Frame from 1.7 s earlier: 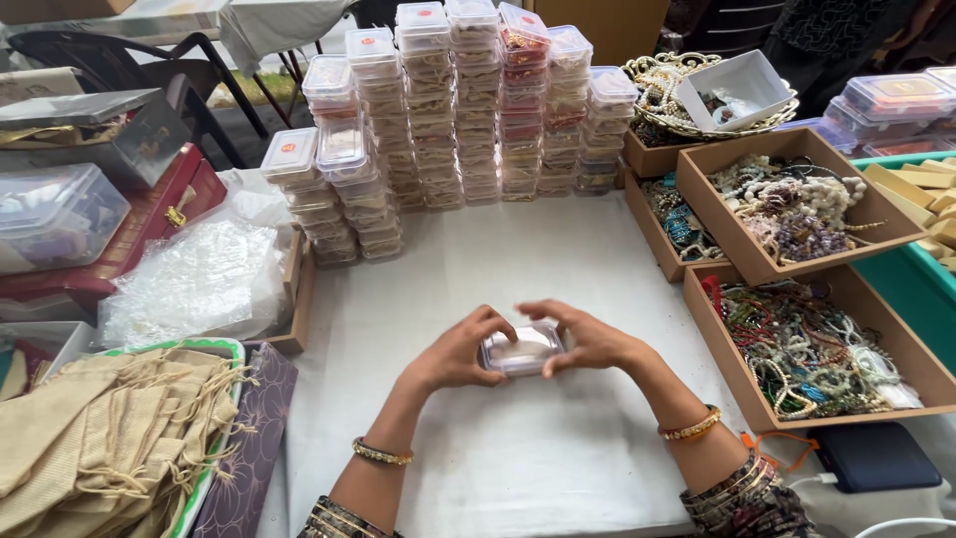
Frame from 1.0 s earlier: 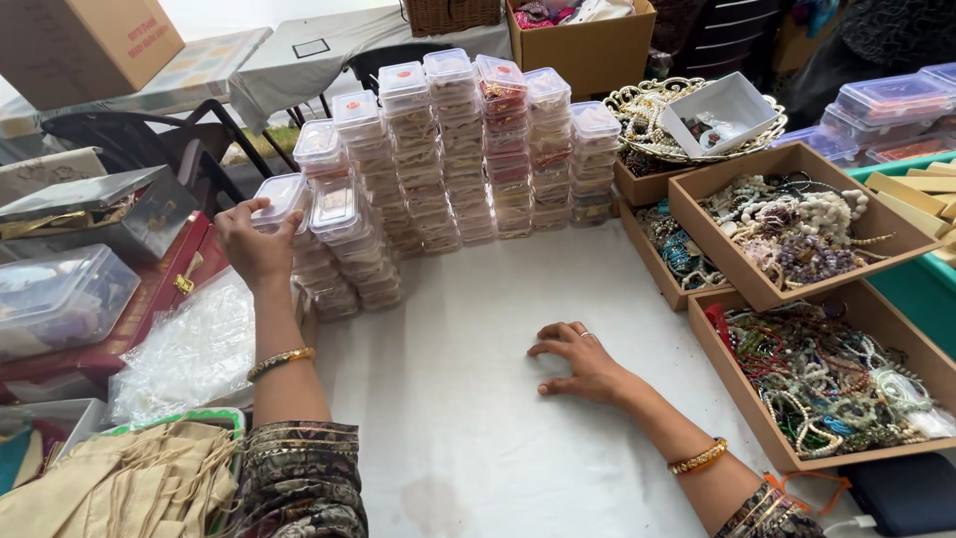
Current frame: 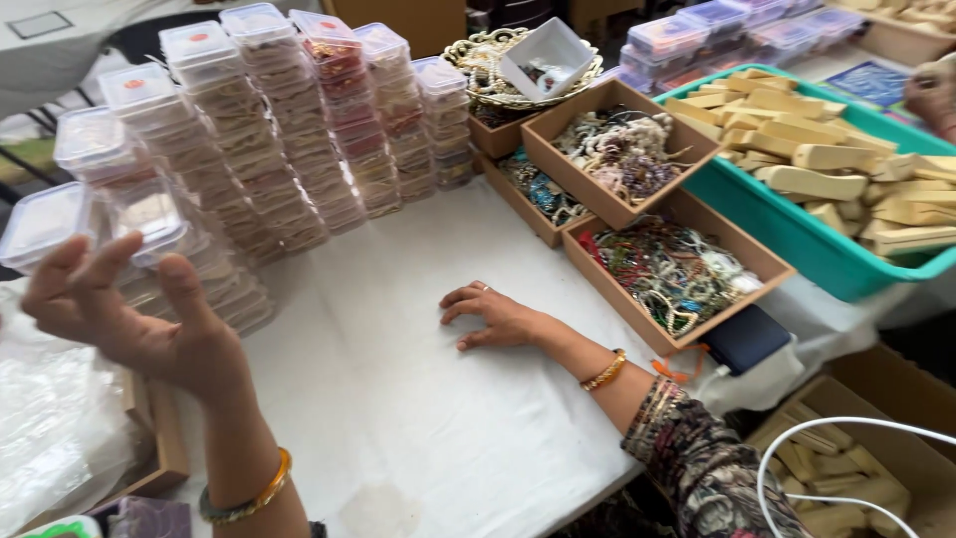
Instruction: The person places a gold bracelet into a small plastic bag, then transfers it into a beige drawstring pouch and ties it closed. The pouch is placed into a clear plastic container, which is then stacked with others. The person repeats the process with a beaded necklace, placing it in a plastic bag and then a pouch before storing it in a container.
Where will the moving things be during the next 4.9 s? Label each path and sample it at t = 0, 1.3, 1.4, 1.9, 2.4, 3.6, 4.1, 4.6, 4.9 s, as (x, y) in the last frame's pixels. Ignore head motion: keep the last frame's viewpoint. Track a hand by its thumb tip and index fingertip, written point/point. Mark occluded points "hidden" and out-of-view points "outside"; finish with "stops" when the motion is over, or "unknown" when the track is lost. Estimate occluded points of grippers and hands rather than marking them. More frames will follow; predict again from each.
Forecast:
dark necklace with coin pendants: hidden hidden hidden (663, 156) (444, 307) (423, 324) stops
left hand: (186, 255)/(142, 246) (204, 510)/(179, 469) (220, 493)/(192, 467) (335, 342)/(334, 343) (426, 294)/(460, 298) (372, 343)/(368, 340) (368, 339)/(368, 339) (333, 351)/(331, 336) (308, 354)/(310, 345)
right hand: (460, 352)/(444, 326) (663, 218)/(664, 209) (670, 211)/(666, 205) (692, 125)/(686, 123) (488, 233)/(469, 236) (469, 307)/(472, 304) (467, 295)/(469, 292) (488, 276)/(483, 270) (500, 268)/(495, 263)

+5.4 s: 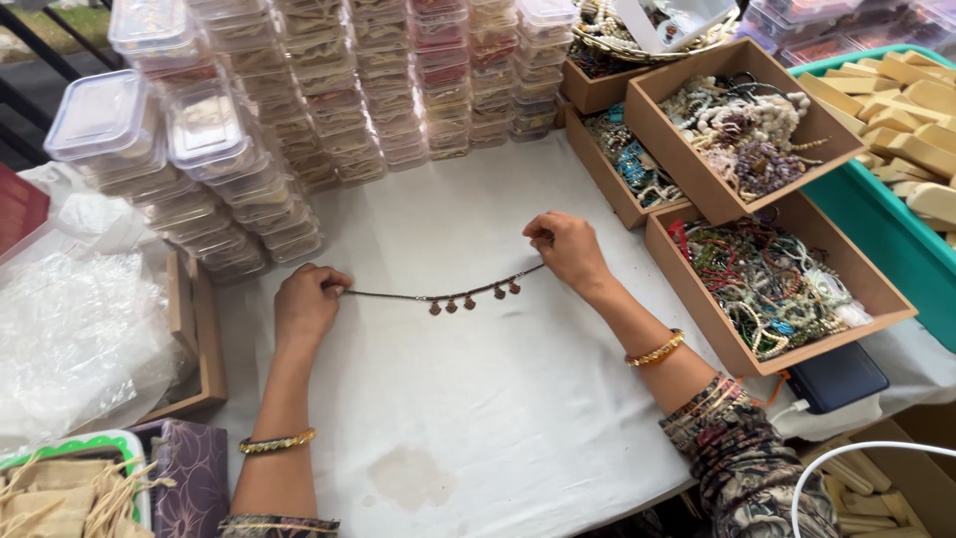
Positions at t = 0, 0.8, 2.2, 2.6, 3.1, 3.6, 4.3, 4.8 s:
dark necklace with coin pendants: (469, 296) (445, 303) (466, 297) (469, 296) (467, 294) (469, 294) (469, 301) (481, 293)
left hand: (340, 287)/(346, 283) (394, 277)/(395, 255) (444, 295)/(442, 288) (437, 291)/(432, 293) (424, 298)/(442, 293) (427, 300)/(441, 299) (450, 311)/(446, 305) (464, 312)/(465, 292)
right hand: (535, 240)/(526, 232) (463, 275)/(453, 259) (473, 252)/(472, 252) (491, 250)/(488, 252) (506, 259)/(503, 259) (510, 271)/(504, 269) (498, 298)/(494, 288) (494, 276)/(488, 272)

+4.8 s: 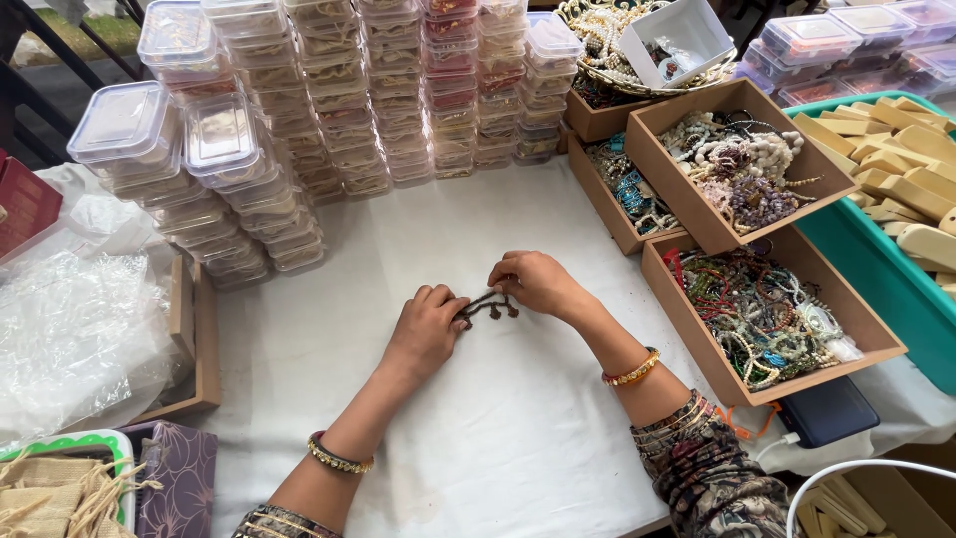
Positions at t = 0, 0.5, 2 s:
right hand: (498, 289)/(491, 285) (491, 315)/(487, 307) (487, 311)/(480, 307)

